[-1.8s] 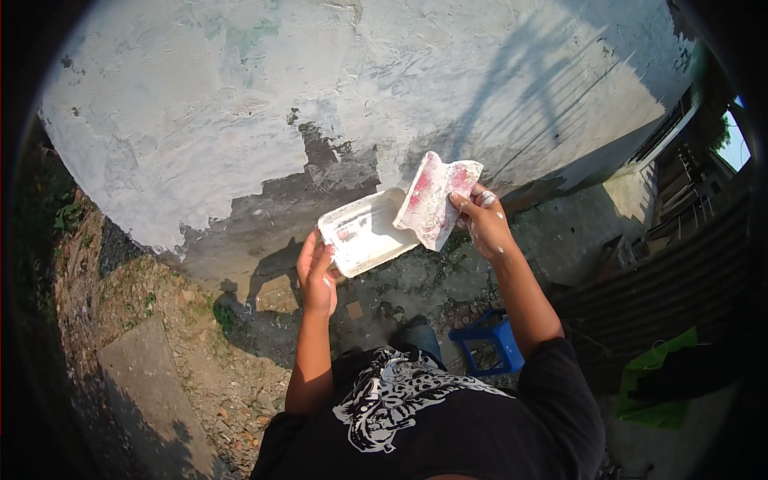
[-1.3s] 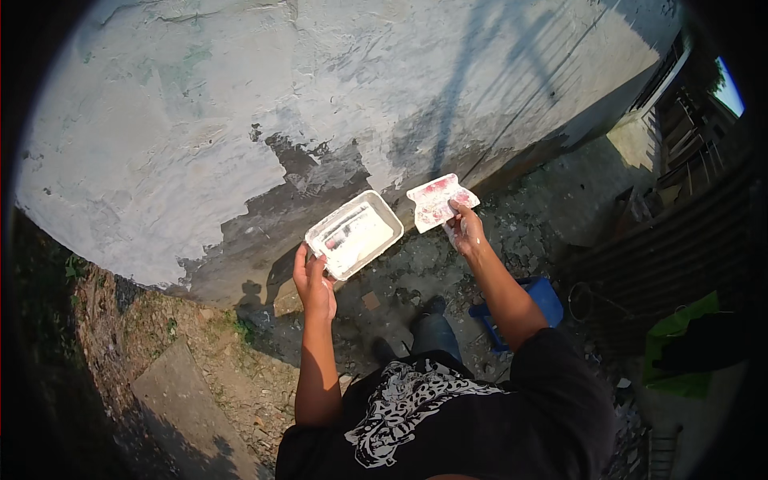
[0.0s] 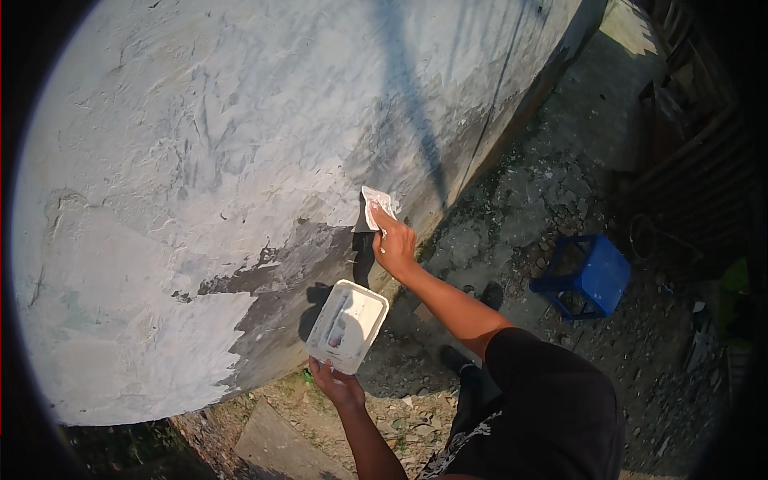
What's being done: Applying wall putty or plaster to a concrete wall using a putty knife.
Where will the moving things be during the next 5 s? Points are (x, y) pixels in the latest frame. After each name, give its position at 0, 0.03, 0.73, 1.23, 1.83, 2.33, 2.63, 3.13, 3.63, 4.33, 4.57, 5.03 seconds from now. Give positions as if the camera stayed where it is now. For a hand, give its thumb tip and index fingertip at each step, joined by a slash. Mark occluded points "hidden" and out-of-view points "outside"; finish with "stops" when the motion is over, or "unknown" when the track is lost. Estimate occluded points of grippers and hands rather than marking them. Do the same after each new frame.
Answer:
white plastic putty tray: (347, 326) (347, 327) (346, 326) (359, 316) (345, 309) (342, 332) (341, 337) (333, 347) (388, 284) (416, 218) (407, 221) (434, 192)
putty-covered pink scraper: (378, 206) (373, 216) (376, 233) (443, 160) (407, 219) (381, 231) (397, 226) (345, 273) (490, 224) (471, 126) (443, 159) (493, 120)
left hand: (327, 359)/(313, 341) (327, 359)/(313, 341) (324, 358)/(313, 341) (338, 346)/(325, 328) (318, 338)/(316, 322) (317, 363)/(312, 348) (316, 369)/(312, 353) (314, 385)/(302, 364) (359, 314)/(349, 291) (383, 230)/(386, 221) (377, 232)/(377, 222) (414, 200)/(401, 191)
right hand: (387, 222)/(382, 197) (384, 232)/(376, 207) (376, 249)/(377, 228) (443, 177)/(442, 163) (415, 233)/(409, 216) (387, 247)/(384, 227) (401, 239)/(399, 226) (361, 276)/(354, 266) (494, 223)/(493, 221) (467, 135)/(473, 125) (450, 176)/(445, 163) (496, 132)/(493, 125)

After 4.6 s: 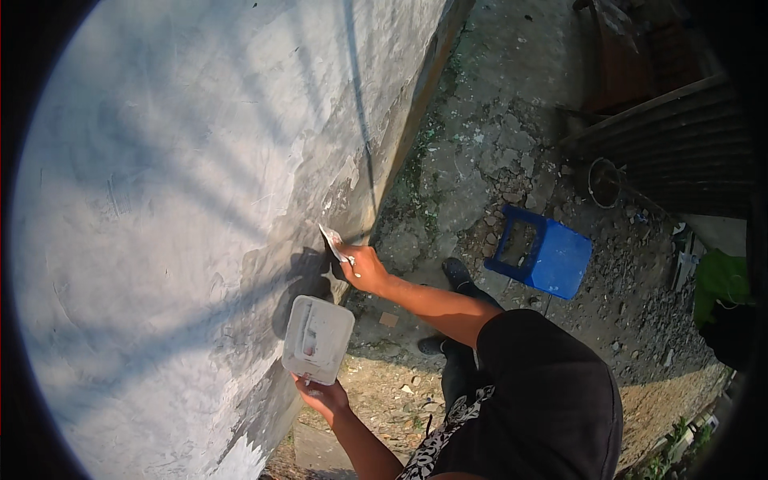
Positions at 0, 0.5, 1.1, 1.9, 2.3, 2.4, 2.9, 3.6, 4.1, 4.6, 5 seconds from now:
white plastic putty tray: (318, 340) (329, 312) (331, 320) (335, 360) (328, 438) (346, 462) outside outside (355, 475) outside outside
putty-covered pink scraper: (332, 241) (381, 153) (393, 172) (383, 267) outside outside outside outside outside outside outside
left hand: (296, 374)/(293, 353) (309, 348)/(298, 324) (306, 358)/(303, 334) (324, 406)/(303, 378) (324, 465)/(295, 439) outside/(304, 455) outside/(325, 476) outside/(330, 475) outside/(334, 467) outside outside
right hand: (346, 260)/(335, 244) (387, 172)/(383, 159) (392, 185)/(390, 181) (399, 273)/(388, 258) outside outside outside outside outside outside outside

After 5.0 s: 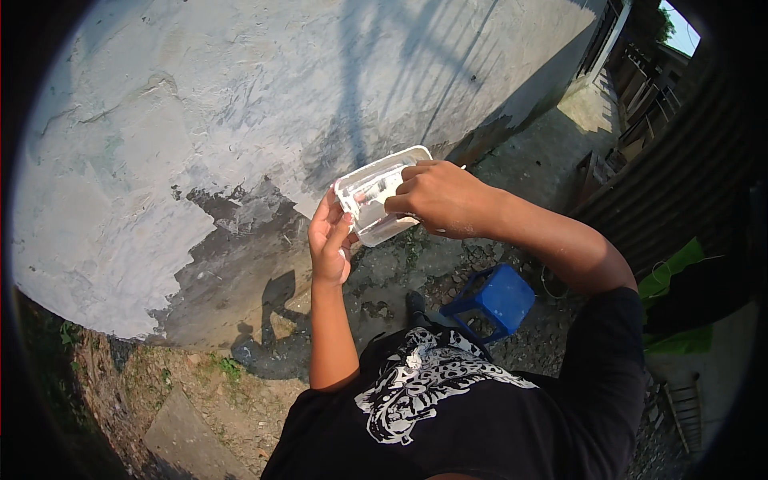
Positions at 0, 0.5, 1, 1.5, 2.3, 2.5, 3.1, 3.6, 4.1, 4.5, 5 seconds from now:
white plastic putty tray: (378, 196) (371, 198) (362, 212) (388, 193) (366, 194) (362, 202) (376, 206) (356, 211) (333, 227) (341, 223) (330, 239)
putty-covered pink scraper: (386, 218) (382, 216) (402, 210) (454, 185) (420, 165) (407, 159) (435, 162) (388, 169) (374, 166) (418, 160) (374, 171)
left hand: (349, 212)/(340, 183) (350, 224)/(336, 196) (350, 220)/(339, 200) (357, 203)/(351, 190) (350, 191)/(346, 191) (345, 198)/(341, 199) (359, 204)/(353, 202) (340, 211)/(336, 208) (315, 228)/(309, 222) (324, 231)/(316, 221) (314, 247)/(306, 238)
right hand: (422, 212)/(401, 206) (406, 206)/(386, 201) (407, 202)/(396, 195) (463, 177)/(455, 170) (420, 171)/(421, 168) (400, 166)/(404, 160) (435, 167)/(436, 161) (396, 178)/(393, 167) (373, 176)/(375, 165) (415, 167)/(415, 162) (378, 185)/(378, 171)

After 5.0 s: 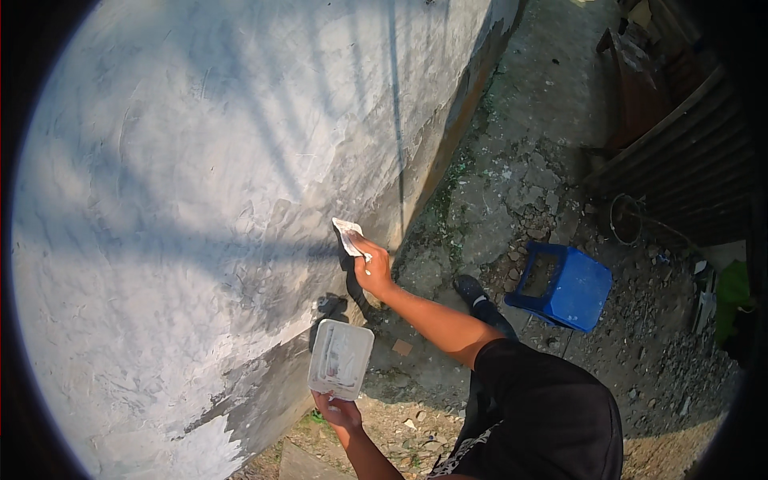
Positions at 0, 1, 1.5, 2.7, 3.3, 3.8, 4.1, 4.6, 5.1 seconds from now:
white plastic putty tray: (341, 359) (346, 346) (380, 300) (361, 263) (367, 289) (369, 285) (359, 307) (358, 330) (345, 359)
putty-covered pink scraper: (349, 235) (369, 250) (428, 154) (395, 198) (389, 198) (434, 167) (401, 182) (414, 197) (352, 278)
left hand: (327, 391)/(314, 370) (331, 379)/(318, 356) (361, 331)/(348, 310) (342, 291)/(333, 274) (348, 313)/(341, 295) (342, 309)/(342, 296) (329, 333)/(333, 316) (338, 359)/(329, 337) (328, 388)/(320, 367)
right hand: (365, 251)/(355, 232) (375, 255)/(373, 246) (426, 162)/(427, 160) (411, 201)/(403, 192) (389, 213)/(389, 200) (434, 172)/(432, 165) (403, 194)/(402, 179) (416, 210)/(412, 200) (367, 281)/(360, 271)

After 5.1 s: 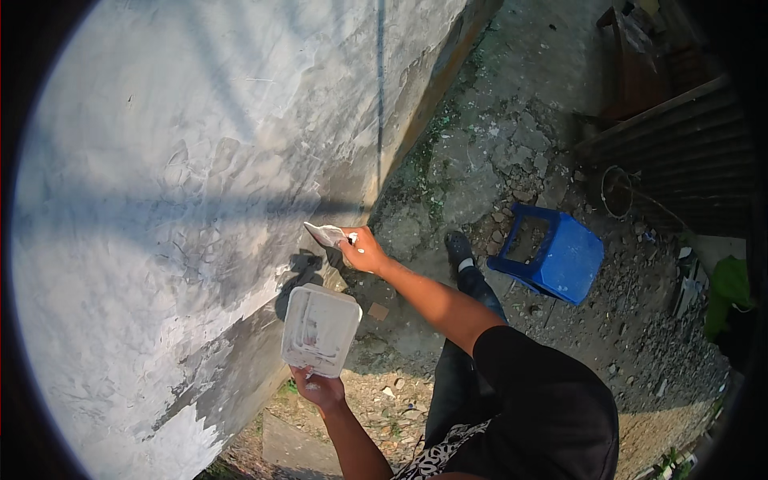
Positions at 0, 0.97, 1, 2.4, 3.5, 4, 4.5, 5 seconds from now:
white plastic putty tray: (320, 330) (336, 285) (340, 280) (313, 299) (339, 345) (330, 362) (281, 403) outside
putty-covered pink scraper: (328, 235) (378, 191) (391, 178) (349, 196) (376, 142) (313, 246) (353, 339) outside
left hand: (303, 366)/(292, 340) (318, 313)/(310, 290) (317, 310)/(309, 287) (297, 332)/(296, 312) (327, 380)/(313, 359) (322, 399)/(308, 376) (271, 439)/(245, 402) outside
right hand: (344, 238)/(336, 227) (390, 194)/(384, 190) (397, 184)/(393, 184) (365, 208)/(354, 193) (379, 156)/(376, 145) (336, 255)/(324, 239) (376, 353)/(323, 267) unknown

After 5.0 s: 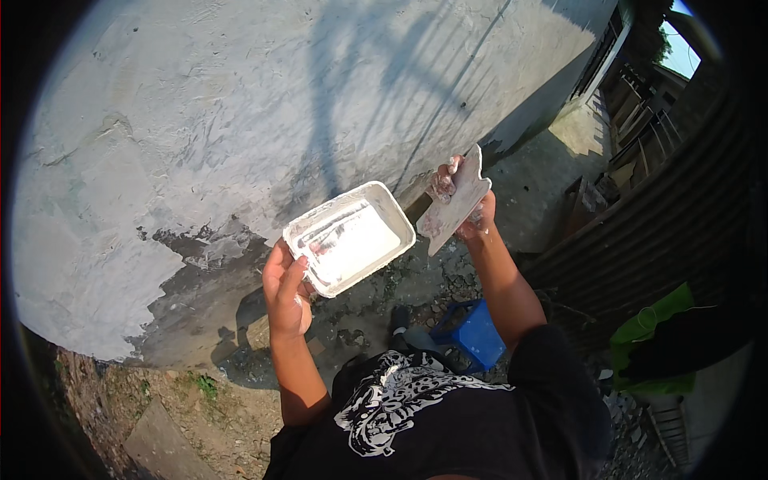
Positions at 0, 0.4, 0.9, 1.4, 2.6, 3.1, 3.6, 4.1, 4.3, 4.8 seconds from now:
white plastic putty tray: (349, 239) (355, 243) (345, 241) (327, 248) (305, 261) (292, 254) (295, 247) (300, 244) (294, 249) (299, 257)
putty-covered pink scraper: (455, 202) (458, 204) (449, 208) (418, 188) (375, 205) (368, 219) (352, 197) (374, 163) (355, 193) (341, 236)
left hand: (303, 257)/(303, 230) (312, 268)/(303, 233) (311, 278)/(288, 236) (298, 291)/(273, 244) (276, 298)/(261, 266) (257, 292)/(247, 265) (275, 278)/(252, 249) (283, 270)/(265, 247) (278, 275)/(259, 255) (293, 279)/(266, 259)
right hand: (469, 182)/(453, 167) (472, 187)/(467, 176) (463, 187)/(459, 176) (423, 164)/(422, 156) (374, 201)/(379, 194) (369, 211)/(361, 208) (373, 198)/(344, 177) (332, 211)/(309, 208) (340, 209)/(312, 199) (337, 237)/(331, 227)

